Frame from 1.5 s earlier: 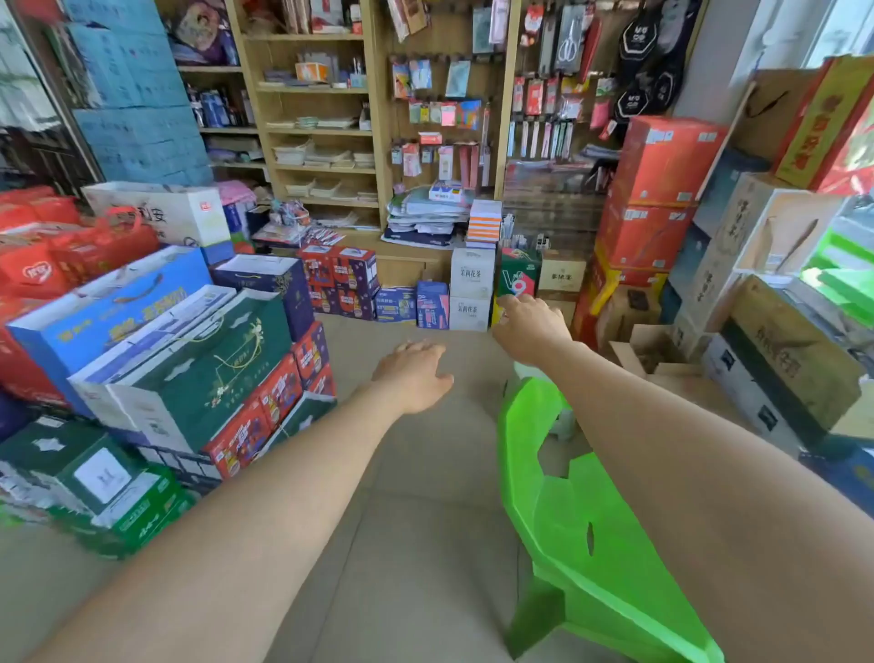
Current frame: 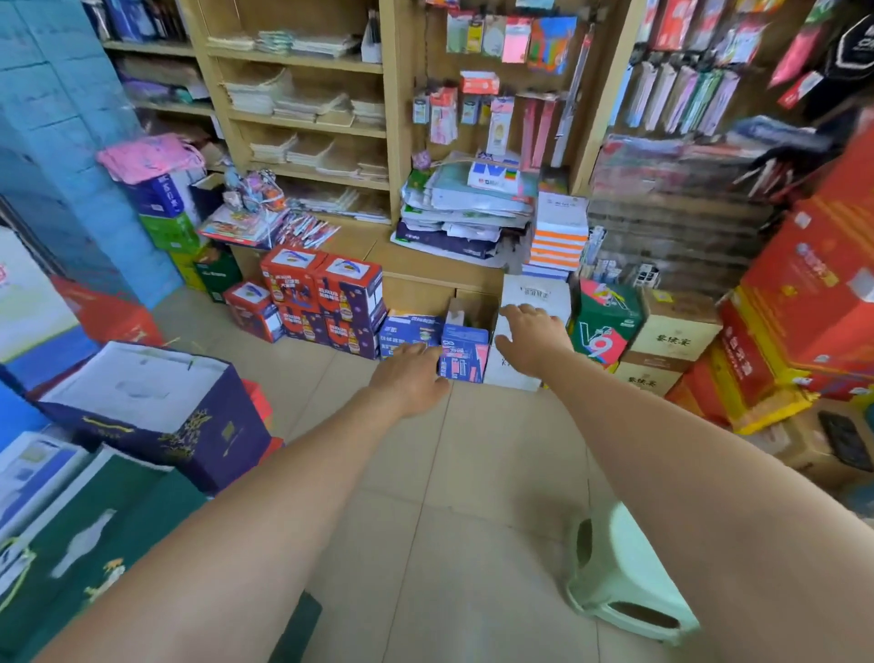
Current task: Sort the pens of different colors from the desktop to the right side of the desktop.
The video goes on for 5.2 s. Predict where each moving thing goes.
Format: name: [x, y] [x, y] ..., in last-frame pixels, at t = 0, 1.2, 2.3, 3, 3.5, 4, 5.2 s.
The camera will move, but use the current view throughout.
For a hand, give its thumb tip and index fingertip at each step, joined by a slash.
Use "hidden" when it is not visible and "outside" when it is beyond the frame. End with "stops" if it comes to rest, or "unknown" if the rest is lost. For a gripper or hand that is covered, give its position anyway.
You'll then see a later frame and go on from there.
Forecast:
left hand: [445, 373]/[439, 343] [347, 177]/[345, 172] [293, 179]/[294, 181] [298, 221]/[303, 216] [300, 236]/[306, 228] [312, 231]/[307, 233] [321, 245]/[327, 239]
right hand: [499, 333]/[504, 310] [372, 161]/[376, 158] [316, 169]/[318, 167] [324, 226]/[325, 230] [321, 239]/[323, 242] [335, 235]/[336, 235] [344, 233]/[345, 233]

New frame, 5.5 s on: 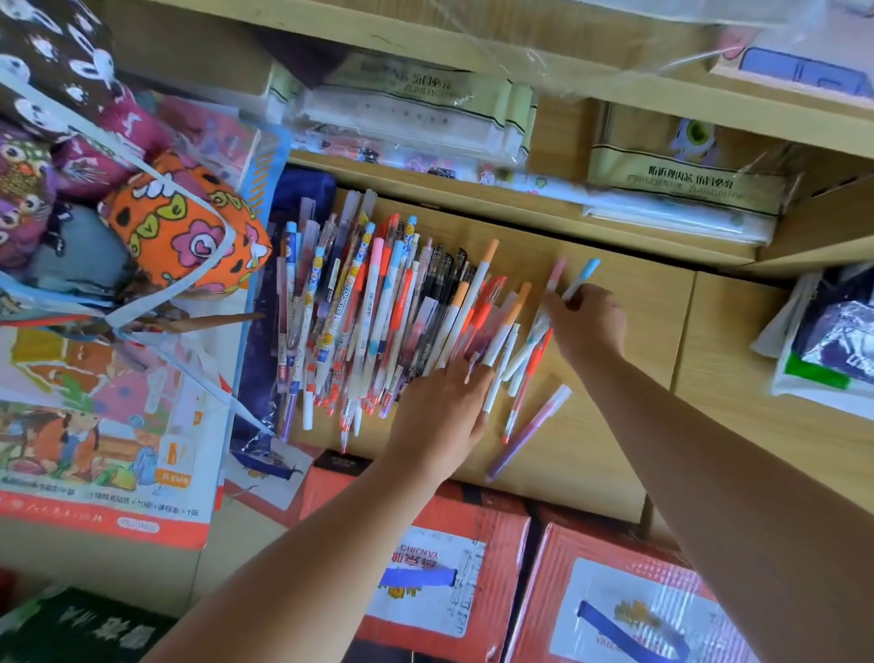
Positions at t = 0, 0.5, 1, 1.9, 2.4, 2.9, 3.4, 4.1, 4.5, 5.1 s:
white pen with pink cap: [539, 321] [623, 372] [642, 412] outside outside outside outside stops
white pen with light blue cap: [550, 321] [648, 384] [659, 436] outside outside outside outside hidden hidden hidden
purple pen with frosted cap: [529, 432] [531, 390] [524, 427] stops
red gel pen: [526, 383] [526, 383] [526, 383] [526, 383] [526, 383] [526, 383] [526, 383] [526, 383] [526, 383] [550, 363]
left hand: [479, 404]/[481, 374] [499, 438]/[526, 416] [609, 432]/[593, 440] outside outside outside outside [622, 486]/[625, 447] [472, 457]/[469, 412] [481, 407]/[470, 399]
right hand: [548, 290]/[555, 308] [640, 351]/[635, 367] [639, 392]/[630, 405] outside outside outside outside [734, 486]/[716, 438] [588, 461]/[578, 420] [549, 395]/[532, 367]

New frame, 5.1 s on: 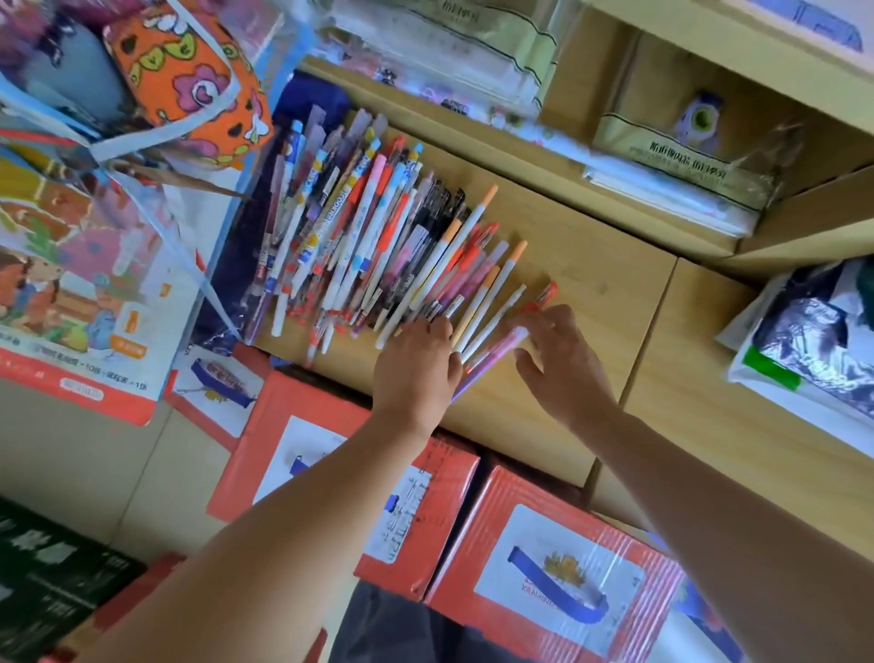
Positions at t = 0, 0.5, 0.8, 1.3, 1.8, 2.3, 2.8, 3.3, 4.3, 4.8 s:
pair of orange-capped white pens: [485, 301] [487, 305] [529, 312] [530, 318] [537, 316] [558, 329] [622, 346] [750, 439] outside outside
pair of orange-capped white pens: [434, 268] [434, 268] [434, 268] [434, 268] [455, 268] [473, 255] [547, 308] [691, 400] outside outside
left hand: [452, 345]/[443, 337] [462, 340]/[455, 347] [480, 335]/[469, 338] [445, 306]/[423, 292] [427, 296]/[419, 285] [459, 280]/[438, 271] [520, 335]/[528, 351] [658, 424]/[647, 438] outside/[873, 570] outside
right hand: [520, 347]/[508, 317] [516, 322]/[512, 334] [497, 302]/[482, 325] [511, 308]/[499, 324] [519, 302]/[509, 321] [543, 308]/[529, 334] [623, 317]/[608, 323] [707, 424]/[695, 434] outside outside

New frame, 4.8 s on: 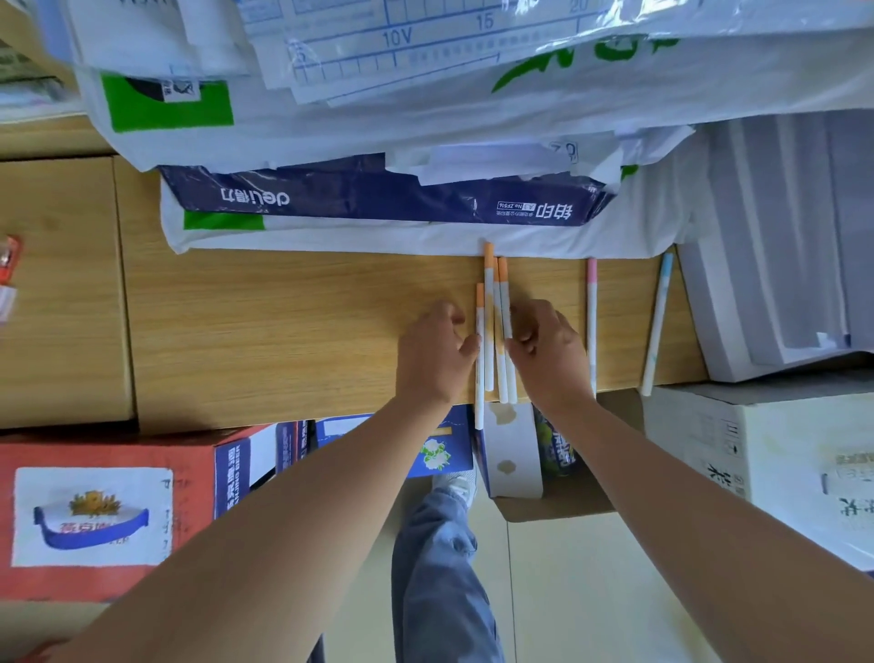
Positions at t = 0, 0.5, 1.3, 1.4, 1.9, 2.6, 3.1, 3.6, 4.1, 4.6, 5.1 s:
purple pen with frosted cap: outside outside outside outside [15, 346] outside outside stops
left hand: [474, 328]/[462, 316] [419, 344]/[427, 320] outside/[8, 344] outside outside outside outside outside outside outside outside
right hand: [510, 339]/[522, 318] [502, 329]/[500, 299] [149, 362]/[157, 332] [63, 362]/[66, 333] [7, 356]/[2, 327] outside outside outside outside outside outside

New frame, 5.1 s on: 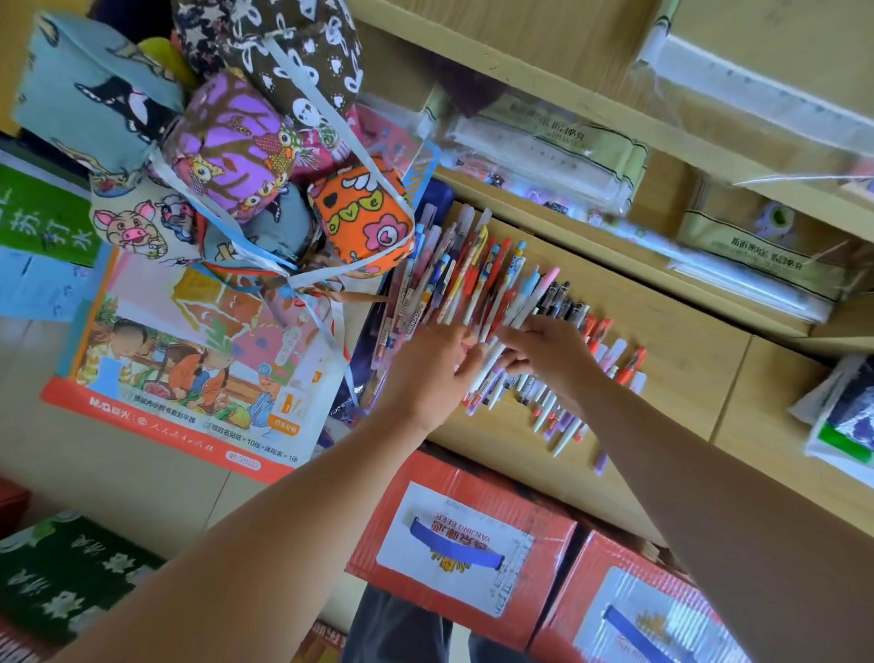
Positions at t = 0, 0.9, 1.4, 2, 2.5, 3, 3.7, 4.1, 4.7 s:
white pen with bright pink cap: [513, 329] [519, 329] [514, 334] [524, 359] [511, 339] [494, 340] [544, 395] [693, 497] outside
white pen with light blue cap: hidden [415, 311] [409, 299] [425, 329] [459, 329] [451, 317] [520, 349] [655, 447] [858, 571]
pair of blue cartoon-patterned pens: hidden hidden hidden hidden hidden [521, 287] [538, 342] [682, 438] [873, 574]
left hand: [479, 340]/[470, 337] [406, 348]/[396, 327] [407, 333]/[395, 335] [413, 353]/[408, 366] [459, 357]/[461, 362] [451, 339]/[454, 346] [533, 374]/[526, 379] [677, 488]/[678, 506] [872, 604]/outside
right hand: [500, 331]/[504, 345] [507, 336]/[505, 330] [506, 340]/[503, 333] [512, 357]/[509, 361] [497, 337]/[517, 362] [475, 330]/[498, 354] [529, 387]/[537, 408] [669, 491]/[692, 517] outside

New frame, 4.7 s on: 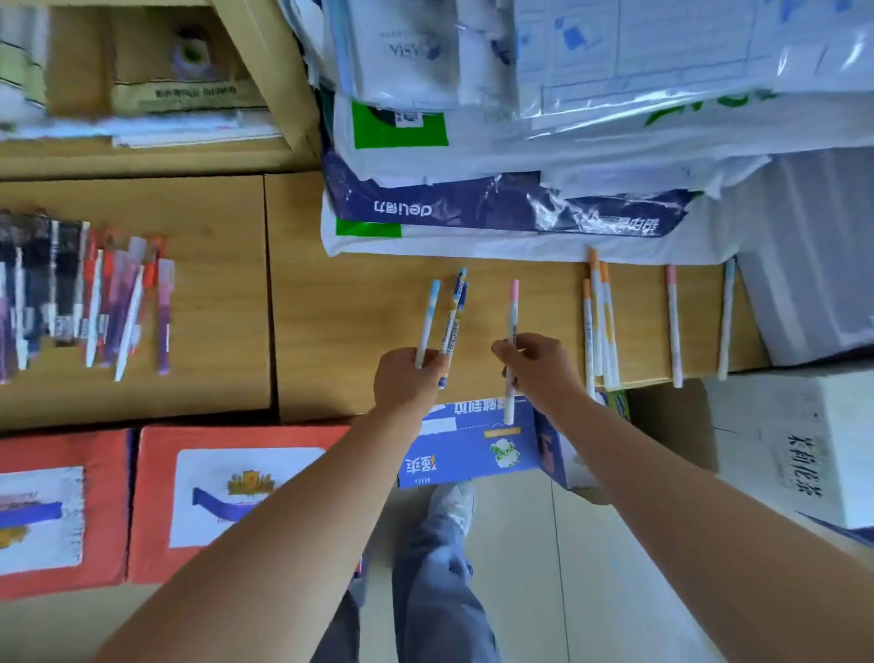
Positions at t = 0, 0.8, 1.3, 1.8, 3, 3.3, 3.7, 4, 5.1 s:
white pen with pink cap: [673, 325] [673, 325] [673, 325] [673, 325] [673, 325] [673, 325] [673, 325] [676, 321] [718, 312]
white pen with light blue cap: [727, 319] [727, 319] [727, 319] [727, 319] [727, 319] [727, 319] [727, 319] [734, 315] [752, 313]
pair of orange-capped white pens: [591, 332] [591, 332] [591, 332] [591, 332] [591, 332] [591, 332] [591, 332] [591, 332] [609, 319]
white pen with bright pink cap: [512, 351] [515, 326] [544, 317] [636, 297] [702, 324] [685, 323] [688, 322] [689, 320] [729, 313]
white pen with light blue cap: [426, 332] [448, 315] [486, 302] [633, 299] [657, 309] [663, 315] [738, 311] [734, 321] [741, 314]
pair of blue cartoon-patterned pens: [452, 328] [482, 336] stops
left hand: [446, 354]/[449, 370] [445, 328]/[440, 351] [475, 319]/[476, 328] [612, 325]/[597, 327] [658, 326]/[643, 342] [663, 334]/[646, 349] [687, 324]/[668, 303] [686, 336]/[671, 296] [600, 315]/[584, 294]
right hand: [492, 341]/[496, 356] [498, 325]/[506, 320] [528, 318]/[528, 321] [622, 297]/[626, 324] [691, 323]/[694, 322] [690, 306]/[693, 307] [718, 296]/[722, 303] [720, 317]/[741, 294] [624, 324]/[632, 312]

